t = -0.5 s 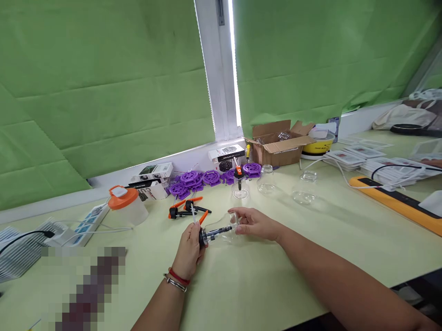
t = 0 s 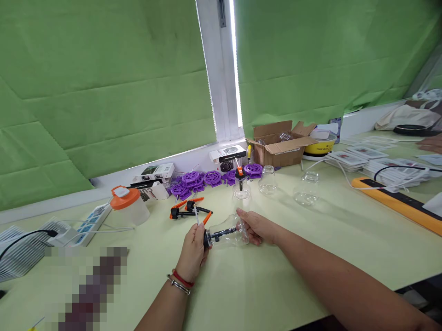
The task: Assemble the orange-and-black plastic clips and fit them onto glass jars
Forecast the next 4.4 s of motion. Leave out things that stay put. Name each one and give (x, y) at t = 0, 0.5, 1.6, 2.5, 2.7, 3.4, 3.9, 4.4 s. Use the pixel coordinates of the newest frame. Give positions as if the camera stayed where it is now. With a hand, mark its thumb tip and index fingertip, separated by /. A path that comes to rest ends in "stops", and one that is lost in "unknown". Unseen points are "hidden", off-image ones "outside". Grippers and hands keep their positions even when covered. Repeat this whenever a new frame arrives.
black spray head with orange trigger: (208, 238) (203, 236) (204, 236) (204, 235) (205, 226) (217, 177) stops
clear glass jar: (231, 231) (225, 229) (226, 228) (226, 228) (224, 225) (221, 195) stops
left hand: (205, 221)/(208, 234) (199, 220)/(204, 232) (198, 222)/(204, 233) (200, 219)/(200, 233) (200, 220)/(201, 228) (200, 221)/(199, 224) (197, 219)/(194, 222) (184, 216)/(187, 223)
right hand: (239, 209)/(238, 233) (236, 234)/(229, 211) (235, 229)/(229, 210) (229, 240)/(221, 212) (229, 237)/(220, 214) (217, 198)/(225, 182) (207, 211)/(199, 200) (214, 211)/(208, 210)

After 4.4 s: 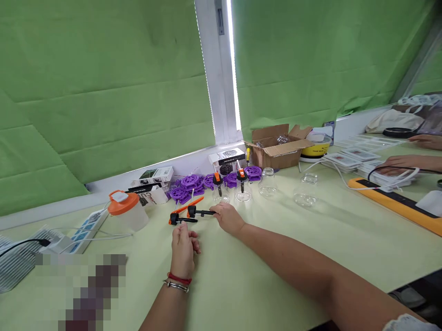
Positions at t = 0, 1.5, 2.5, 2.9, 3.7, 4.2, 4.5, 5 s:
black spray head with orange trigger: (193, 211) (193, 233) (210, 236) (211, 236) (211, 239) (211, 238) (213, 240) (206, 234)
clear glass jar: (307, 191) (247, 212) (237, 231) (237, 232) (237, 233) (237, 234) (238, 236) (231, 229)
left hand: (186, 221)/(188, 228) (194, 222)/(196, 223) (209, 225)/(212, 234) (209, 225)/(211, 234) (210, 226)/(212, 235) (210, 227)/(213, 235) (217, 231)/(217, 237) (210, 227)/(208, 230)
right hand: (216, 215)/(209, 214) (256, 222)/(252, 200) (245, 247)/(237, 218) (246, 248)/(237, 218) (246, 249)/(237, 219) (245, 257)/(236, 220) (244, 224)/(238, 221) (247, 234)/(236, 208)

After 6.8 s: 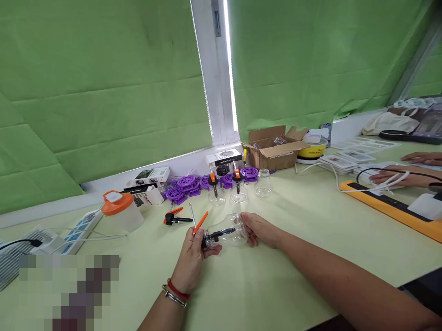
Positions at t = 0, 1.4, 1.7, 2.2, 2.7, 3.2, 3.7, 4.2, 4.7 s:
right hand: (242, 212)/(236, 228) (243, 215)/(231, 222) (240, 238)/(231, 209) (241, 218)/(233, 229) (241, 222)/(231, 214) (242, 237)/(232, 207) (239, 220)/(235, 231) (240, 239)/(231, 211) (237, 229)/(229, 216)

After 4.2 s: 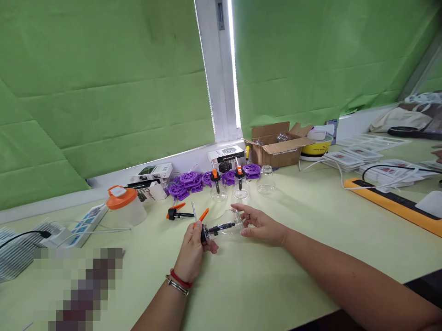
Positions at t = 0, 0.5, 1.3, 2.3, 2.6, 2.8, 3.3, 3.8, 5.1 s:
black spray head with orange trigger: (204, 234) (205, 234) (205, 234) (204, 232) (204, 229) (209, 224) (222, 203) (201, 191) (198, 183)
clear glass jar: (229, 226) (230, 227) (230, 228) (229, 225) (229, 223) (233, 222) (230, 220) (207, 210) (203, 198)
black spray head with orange trigger: (173, 213) (173, 213) (173, 213) (173, 213) (173, 213) (173, 213) (173, 213) (173, 215) (181, 229)
left hand: (201, 221)/(206, 230) (202, 221)/(207, 232) (203, 222)/(208, 231) (199, 220)/(207, 226) (201, 221)/(206, 226) (205, 224)/(207, 220) (193, 222)/(190, 210) (175, 226)/(179, 213) unknown
right hand: (242, 233)/(233, 206) (239, 224)/(231, 211) (239, 220)/(232, 213) (240, 221)/(234, 201) (240, 233)/(230, 208) (239, 240)/(231, 206) (232, 234)/(232, 210) (205, 219)/(217, 210) (198, 228)/(195, 234)

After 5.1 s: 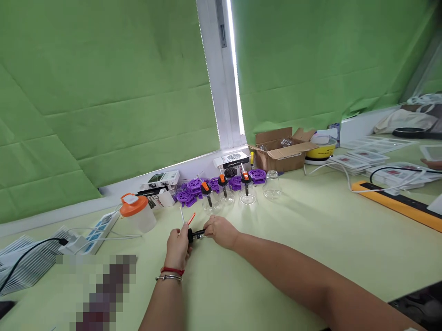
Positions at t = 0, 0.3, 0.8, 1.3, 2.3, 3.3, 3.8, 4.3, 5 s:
black spray head with orange trigger: (191, 234) (207, 237) (212, 239) (205, 235) (210, 236) (215, 240) (216, 241) (214, 237) (210, 236)
clear glass jar: (273, 185) (273, 185) (273, 185) (278, 175) (239, 229) (239, 233) (239, 234) (240, 232) (236, 230)
right hand: (208, 234)/(205, 240) (224, 233)/(222, 229) (267, 194)/(282, 182) (272, 187)/(287, 172) (250, 248)/(235, 217) (250, 252)/(234, 219) (241, 229)/(239, 220) (244, 209)/(237, 219) (245, 226)/(240, 221)

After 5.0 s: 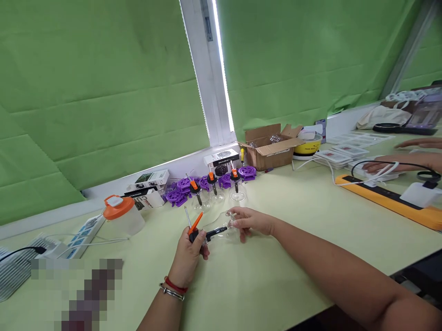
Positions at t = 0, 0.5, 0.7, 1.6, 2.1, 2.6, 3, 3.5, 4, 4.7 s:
left hand: (206, 230)/(203, 236) (210, 233)/(203, 236) (212, 235)/(202, 235) (208, 232)/(200, 234) (208, 232)/(199, 232) stops
right hand: (232, 224)/(228, 219) (230, 213)/(240, 232) (230, 215)/(241, 233) (231, 222)/(229, 223) (230, 215)/(226, 218) (231, 220)/(227, 224) (231, 211)/(227, 224) (232, 228)/(224, 217) (232, 212)/(225, 218) (235, 232)/(225, 215)

